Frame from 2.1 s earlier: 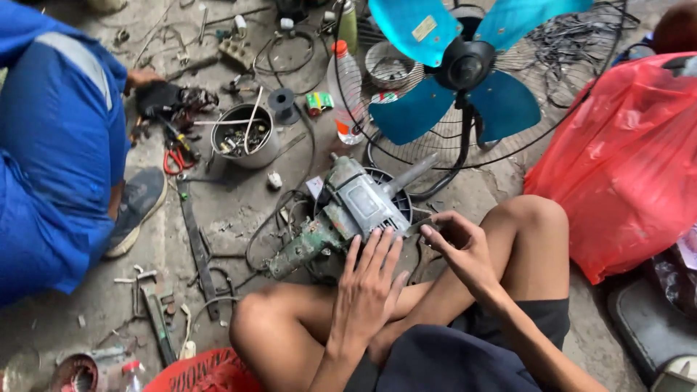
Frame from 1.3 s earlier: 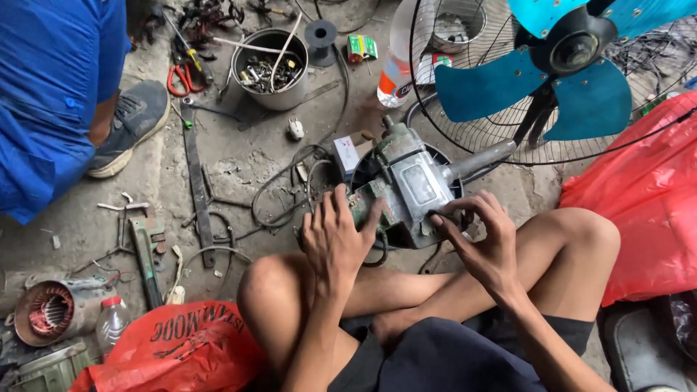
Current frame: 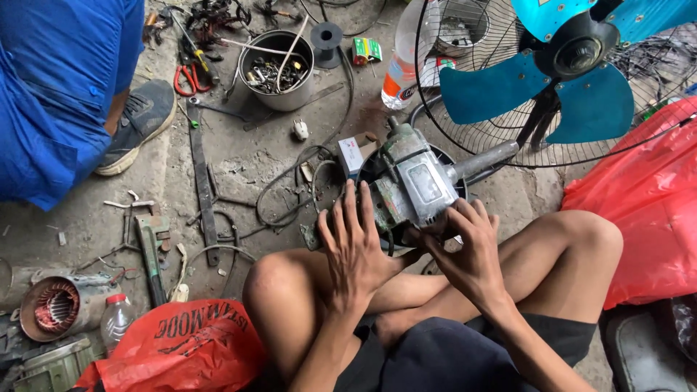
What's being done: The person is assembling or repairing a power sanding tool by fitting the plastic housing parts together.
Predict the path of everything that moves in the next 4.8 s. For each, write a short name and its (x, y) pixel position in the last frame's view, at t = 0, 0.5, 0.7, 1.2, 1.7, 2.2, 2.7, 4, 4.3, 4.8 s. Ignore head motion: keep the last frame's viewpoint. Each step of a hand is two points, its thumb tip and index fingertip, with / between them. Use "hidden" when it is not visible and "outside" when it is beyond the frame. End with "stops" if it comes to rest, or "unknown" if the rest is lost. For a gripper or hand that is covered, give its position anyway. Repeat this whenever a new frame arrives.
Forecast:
small piece of sandpaper: hidden hidden hidden (424, 248) hidden hidden hidden (431, 223) (437, 226) (429, 229)
right hand: (418, 237)/(438, 240) (417, 246)/(435, 254) (409, 236)/(433, 250) (418, 237)/(435, 258) (421, 234)/(438, 254) (427, 250)/(448, 252) (417, 239)/(444, 250) (434, 224)/(459, 231) (437, 228)/(461, 231) (432, 229)/(457, 235)

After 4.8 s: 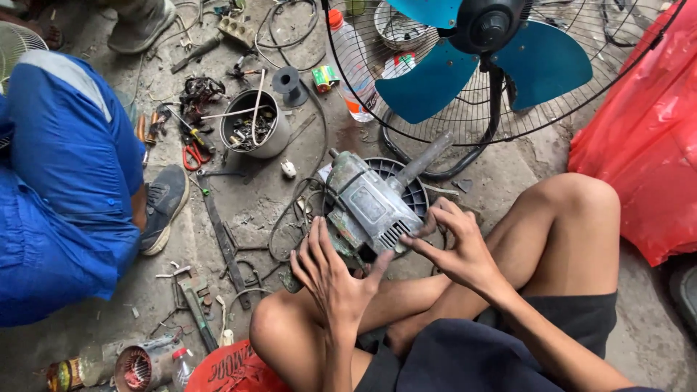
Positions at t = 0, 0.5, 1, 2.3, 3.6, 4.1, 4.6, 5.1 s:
grey and green electric drill: (365, 207) (366, 207) (331, 217) (331, 217) (359, 199) (358, 204) (354, 207) (373, 198)
small piece of sandpaper: (401, 241) (395, 224) (417, 233) hidden (366, 228) (380, 228) (389, 241) (368, 221)
left hand: (392, 252)/(320, 219) (371, 249)/(330, 219) (325, 301)/(320, 260) outside/(398, 328) (278, 252)/(286, 241) (289, 252)/(301, 253) (292, 246)/(286, 247) (377, 157)/(327, 141)
right hand: (404, 241)/(429, 240) (404, 230)/(420, 226) (427, 232)/(432, 227) (444, 233)/(435, 221) (365, 222)/(388, 223) (383, 220)/(403, 225) (389, 231)/(409, 234) (374, 217)/(397, 222)

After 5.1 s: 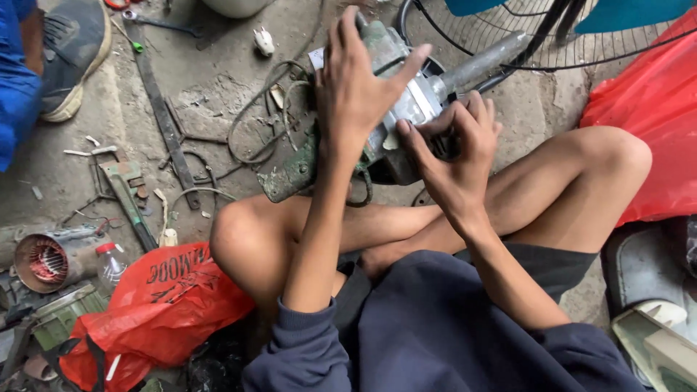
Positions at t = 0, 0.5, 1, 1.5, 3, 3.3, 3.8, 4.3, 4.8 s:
grey and green electric drill: (405, 109) (401, 112) (397, 121) (392, 122) (398, 128) (396, 141) (397, 134) (389, 136) (409, 141)
small piece of sandpaper: (393, 138) (412, 146) (403, 116) (399, 99) (406, 128) (412, 132) (423, 139) hidden hidden
left hand: (427, 49)/(354, 4) (414, 56)/(378, 14) (404, 50)/(378, 19) (403, 49)/(379, 21) (400, 68)/(375, 36) (399, 72)/(377, 44) (406, 70)/(384, 42) (406, 67)/(379, 39) (406, 75)/(383, 46)
right hand: (402, 134)/(433, 148) (416, 135)/(446, 148) (402, 105)/(437, 113) (405, 95)/(436, 101) (416, 120)/(435, 112) (427, 127)/(435, 113) (427, 138)/(435, 125) (418, 123)/(433, 106) (432, 136)/(440, 122)

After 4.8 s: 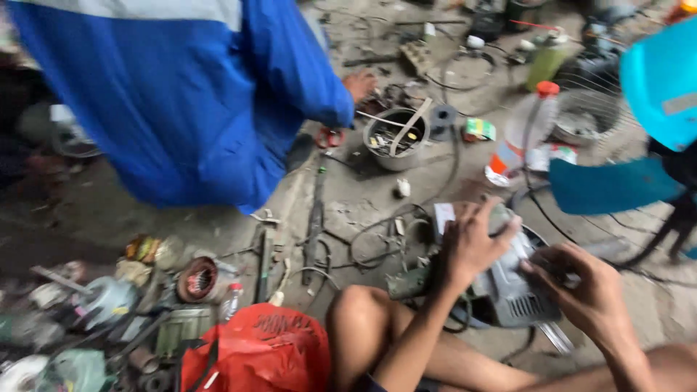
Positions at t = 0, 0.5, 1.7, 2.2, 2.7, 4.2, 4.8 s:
left hand: (515, 222)/(498, 200) (505, 216)/(489, 196) (508, 212)/(499, 203) (511, 211)/(501, 203) (514, 212)/(504, 205) (506, 208)/(501, 203) (489, 211)/(491, 196)
right hand: (527, 274)/(534, 266) (509, 265)/(531, 265) (511, 272)/(531, 266) (509, 266)/(523, 260) (520, 274)/(534, 269) (512, 263)/(529, 260) (556, 299)/(561, 283)

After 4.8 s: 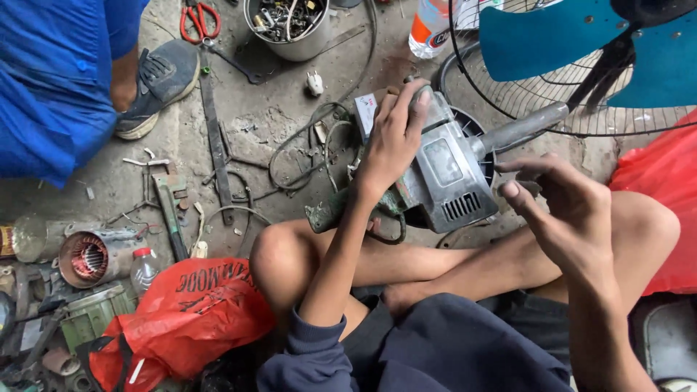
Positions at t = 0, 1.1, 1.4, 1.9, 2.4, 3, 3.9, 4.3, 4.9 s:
grey and green electric drill: (436, 166) (437, 164) (436, 163) (437, 163) (439, 164) (437, 167) (438, 167) (435, 170) (432, 180)
small piece of sandpaper: (503, 189) (437, 150) (457, 156) (455, 163) (450, 156) (444, 170) (435, 151) (443, 181) (422, 169)
left hand: (427, 101)/(426, 80) (432, 92)/(430, 81) (431, 91)/(430, 82) (433, 91)/(431, 83) (432, 89)/(431, 84) (427, 91)/(427, 84) (425, 93)/(424, 89) (427, 93)/(426, 88) (433, 113)/(421, 94)
right hand: (504, 192)/(509, 173) (437, 140)/(452, 136) (456, 141)/(467, 133) (457, 150)/(468, 139) (457, 149)/(463, 136) (449, 158)/(457, 149) (437, 151)/(451, 144) (441, 164)/(451, 157) (427, 172)/(442, 156)

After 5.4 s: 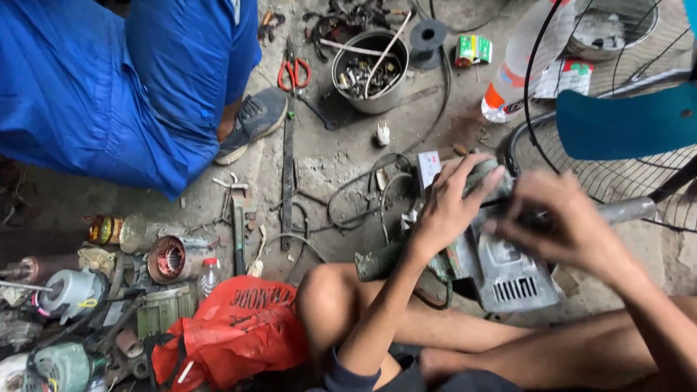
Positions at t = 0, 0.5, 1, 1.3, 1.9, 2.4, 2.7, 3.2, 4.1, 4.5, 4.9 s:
grey and green electric drill: (492, 246) (489, 252) (484, 250) (489, 248) (477, 252) (480, 247) (481, 247) stops
small piece of sandpaper: (489, 237) (476, 270) (478, 271) (476, 265) (470, 273) (472, 253) (468, 265) (474, 239) (466, 274) hidden hidden
left hand: (499, 178)/(490, 158) (496, 182)/(489, 162) (495, 179)/(488, 161) (497, 175)/(489, 157) (489, 168)/(486, 160) stops
right hand: (489, 246)/(516, 237) (485, 259)/(503, 249) (491, 259)/(502, 251) (491, 252)/(501, 244) (477, 258)/(491, 245) (479, 241)/(492, 230) (481, 249)/(486, 227) (481, 236)/(489, 217) (481, 256)/(482, 225) (478, 245)/(479, 218) (483, 223)/(504, 223)

